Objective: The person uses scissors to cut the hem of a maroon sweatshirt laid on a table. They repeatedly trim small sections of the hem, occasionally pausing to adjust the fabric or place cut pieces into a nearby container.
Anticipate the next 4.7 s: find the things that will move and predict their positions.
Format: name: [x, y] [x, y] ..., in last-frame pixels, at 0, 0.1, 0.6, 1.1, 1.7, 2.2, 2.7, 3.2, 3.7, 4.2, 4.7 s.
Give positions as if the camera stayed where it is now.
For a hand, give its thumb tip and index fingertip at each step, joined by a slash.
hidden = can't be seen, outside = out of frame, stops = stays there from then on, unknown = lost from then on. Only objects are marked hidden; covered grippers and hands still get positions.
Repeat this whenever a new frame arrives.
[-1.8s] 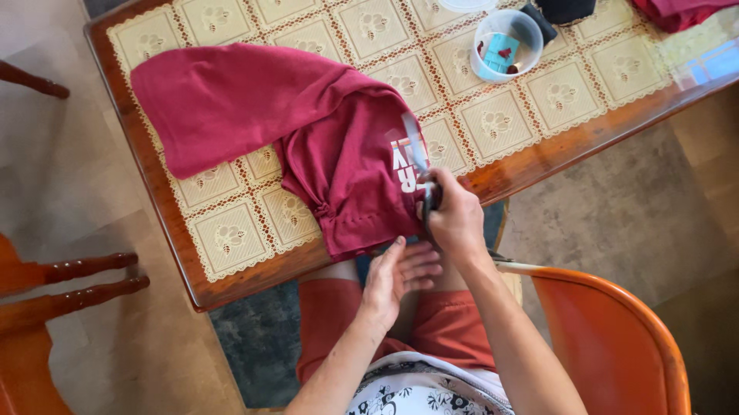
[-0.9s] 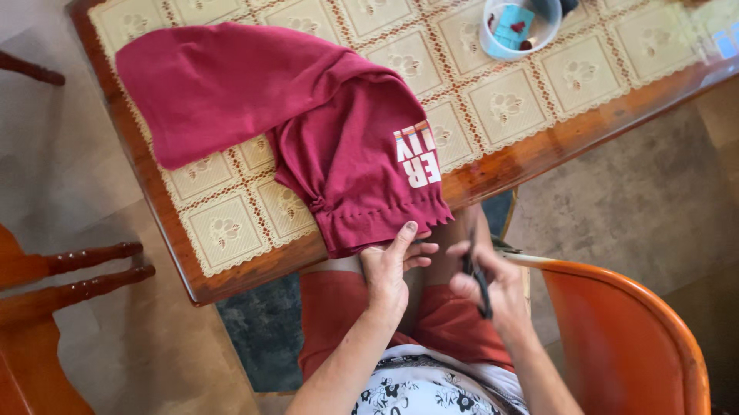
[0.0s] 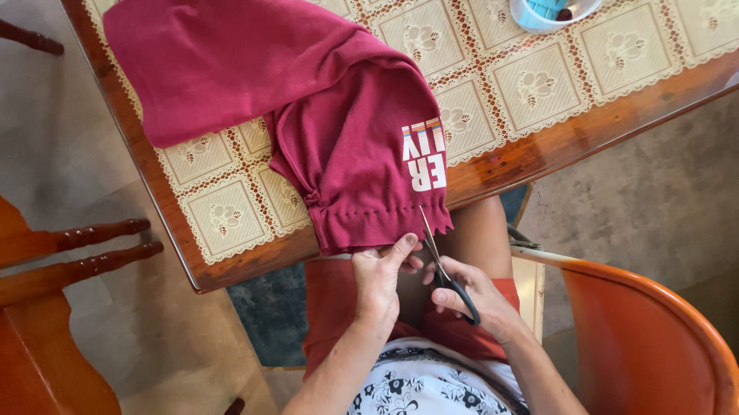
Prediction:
black-handled scissors: [439, 265] [439, 265] [436, 260] [435, 263] [445, 269] [442, 276] [432, 257] [431, 257] [432, 257] [427, 252] [428, 249]
right hand: [433, 295]/[427, 282] [436, 293]/[429, 283] [431, 286]/[427, 282] [419, 297]/[434, 279] [437, 301]/[436, 285] [429, 304]/[433, 294] [415, 288]/[438, 266] [416, 284]/[448, 273] [419, 281]/[449, 275] [410, 282]/[443, 268] [413, 275]/[443, 265]

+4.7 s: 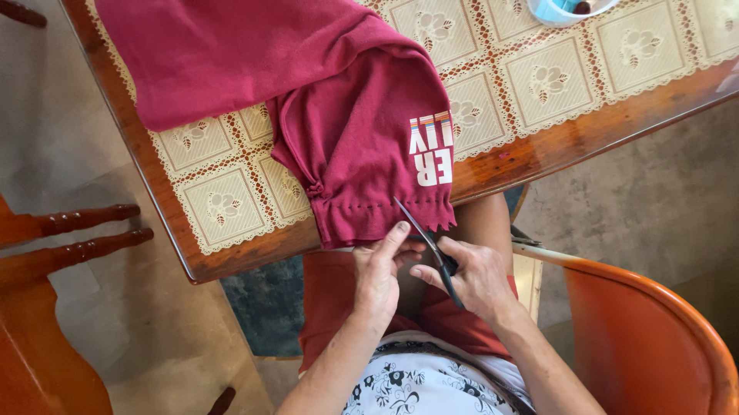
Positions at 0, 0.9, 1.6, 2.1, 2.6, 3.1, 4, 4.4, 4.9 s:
maroon sweatshirt: [312, 90] [323, 93] [320, 97] [323, 95] [323, 97] [326, 98] [323, 96] [319, 96] [318, 90]
black-handled scissors: [432, 247] [447, 256] [446, 254] [451, 252] [454, 256] [455, 255] [453, 251] stops
left hand: [404, 229]/[406, 224] [430, 227]/[423, 234] [434, 229]/[421, 236] [439, 230]/[431, 253] [447, 228]/[438, 237] [445, 228]/[438, 246] [442, 229]/[436, 245] [439, 228]/[437, 236] [437, 226]/[444, 231]
right hand: [416, 273]/[446, 264] [430, 276]/[430, 271] [424, 271]/[427, 259] [429, 263]/[431, 264] [431, 270]/[434, 260] [431, 265]/[434, 263] [430, 269]/[435, 266] [428, 264]/[435, 264] [432, 261]/[434, 267]

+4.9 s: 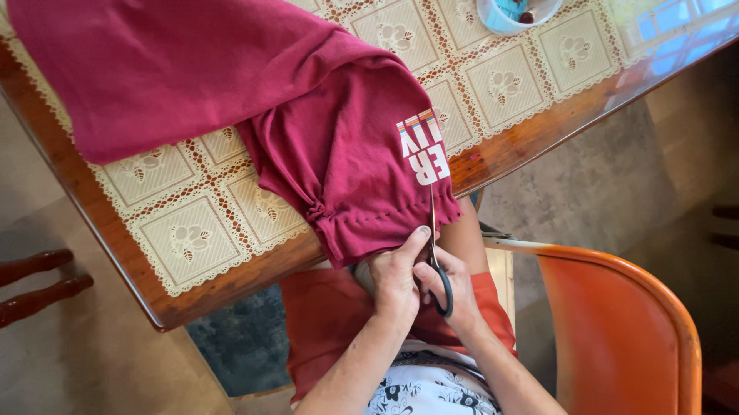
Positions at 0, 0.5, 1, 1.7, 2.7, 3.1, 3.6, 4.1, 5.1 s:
maroon sweatshirt: [289, 101] [285, 104] [286, 106] [285, 104] [289, 101] [299, 106] [309, 108] [307, 103] [293, 65]
black-handled scissors: [434, 251] [442, 272] [426, 268] [428, 249] [439, 264] [485, 246] [482, 211] [484, 213] outside
left hand: [421, 231]/[426, 235] [413, 230]/[411, 234] [411, 232]/[409, 232] [414, 232]/[412, 244] [411, 231]/[415, 232] [411, 232]/[406, 222] [413, 229]/[415, 229] [415, 225]/[421, 229] [478, 202]/[483, 196]
right hand: [417, 266]/[417, 271] [420, 294]/[422, 278] [412, 290]/[411, 280] [412, 266]/[412, 265] [414, 288]/[422, 267] [442, 268]/[458, 248] [443, 230]/[458, 203] [446, 236]/[458, 207] [561, 24]/outside

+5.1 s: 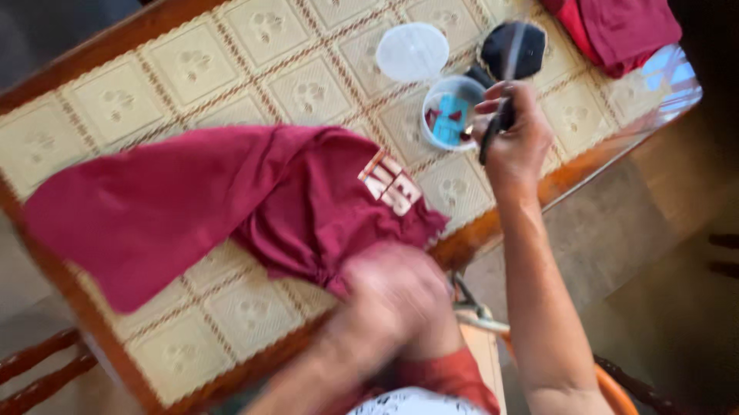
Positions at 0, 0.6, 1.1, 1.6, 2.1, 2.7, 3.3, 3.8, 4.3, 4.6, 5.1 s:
maroon sweatshirt: [254, 202] [294, 222] [281, 259] [277, 245] [278, 244] [318, 252] [327, 262] [337, 271] [327, 263] [326, 278] [316, 311]
black-handled scissors: [506, 98] [398, 252] [413, 248] [465, 227] [489, 266] [510, 266] [485, 279] [487, 277] [477, 292] [474, 296] [369, 344]
left hand: [423, 284]/[428, 277] [245, 209]/[230, 221] [222, 229]/[214, 221] [384, 269]/[359, 224] [360, 308]/[341, 321] [377, 319]/[378, 310] [364, 324]/[365, 319] [364, 359]/[362, 351] [377, 301]/[389, 299] [371, 317]/[371, 310] [321, 338]/[331, 335]
right hand: [476, 118]/[488, 97] [397, 260]/[400, 231] [397, 271]/[414, 231] [439, 247]/[453, 227] [456, 282]/[473, 270] [474, 270]/[498, 265] [449, 289]/[466, 277] [436, 288]/[463, 276] [435, 307]/[458, 293] [434, 311]/[456, 297] [355, 343]/[363, 336]

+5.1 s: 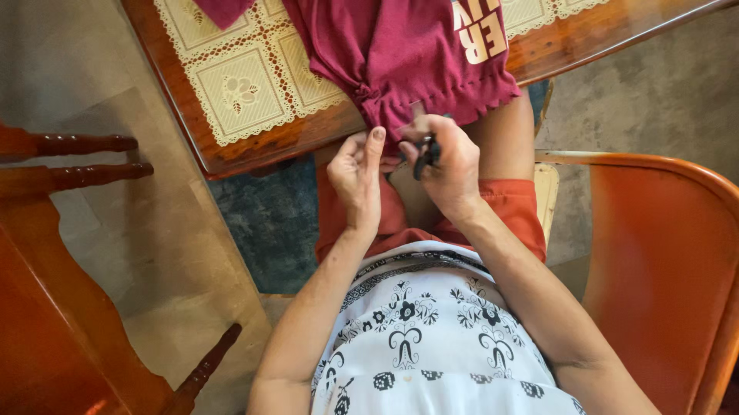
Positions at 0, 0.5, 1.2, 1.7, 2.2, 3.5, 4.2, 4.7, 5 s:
maroon sweatshirt: [393, 55] [392, 52] [388, 57] [376, 66] [374, 72] [342, 24] outside outside outside
black-handled scissors: [425, 144] [386, 165] [519, 55] [538, 99] [512, 116] [448, 186] [448, 183] [445, 158] [461, 153]
left hand: [374, 131]/[383, 138] [370, 125]/[373, 136] [367, 121]/[368, 123] [334, 155]/[323, 144] [399, 139]/[399, 135] [421, 160]/[423, 160] [432, 88]/[427, 81] [420, 25]/outside [403, 109]/[425, 124]
right hand: [409, 144]/[424, 127] [404, 163]/[398, 147] [499, 76]/[523, 59] [490, 113]/[516, 112] [466, 142]/[485, 124] [444, 211]/[440, 209] [433, 207]/[438, 201] [439, 180]/[438, 184] [459, 172]/[451, 182]

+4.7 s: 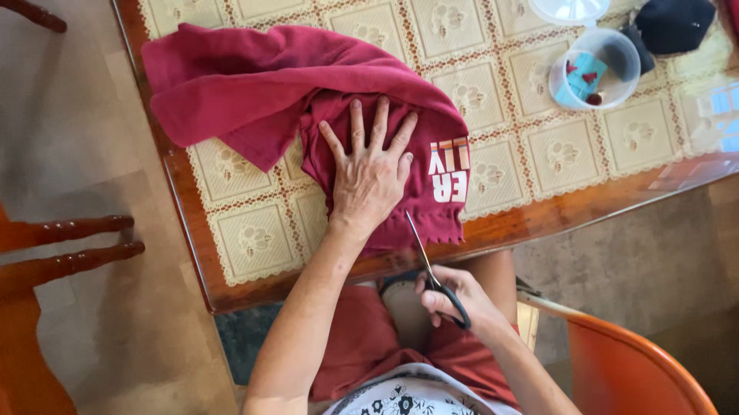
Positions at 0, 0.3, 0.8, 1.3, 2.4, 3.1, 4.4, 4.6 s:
black-handled scissors: [430, 272] [445, 271] [453, 273] [441, 280] [440, 276] stops
left hand: [411, 156]/[414, 110] [391, 237]/[412, 249] [414, 237]/[411, 252] [418, 243]/[422, 249] [422, 252]/[426, 259] stops
right hand: [423, 299]/[422, 294] [443, 295]/[434, 295] [442, 301]/[442, 296] [437, 312]/[432, 299] [433, 306]/[432, 293] [431, 298]/[439, 298] [431, 294]/[441, 295] [428, 297]/[434, 293]

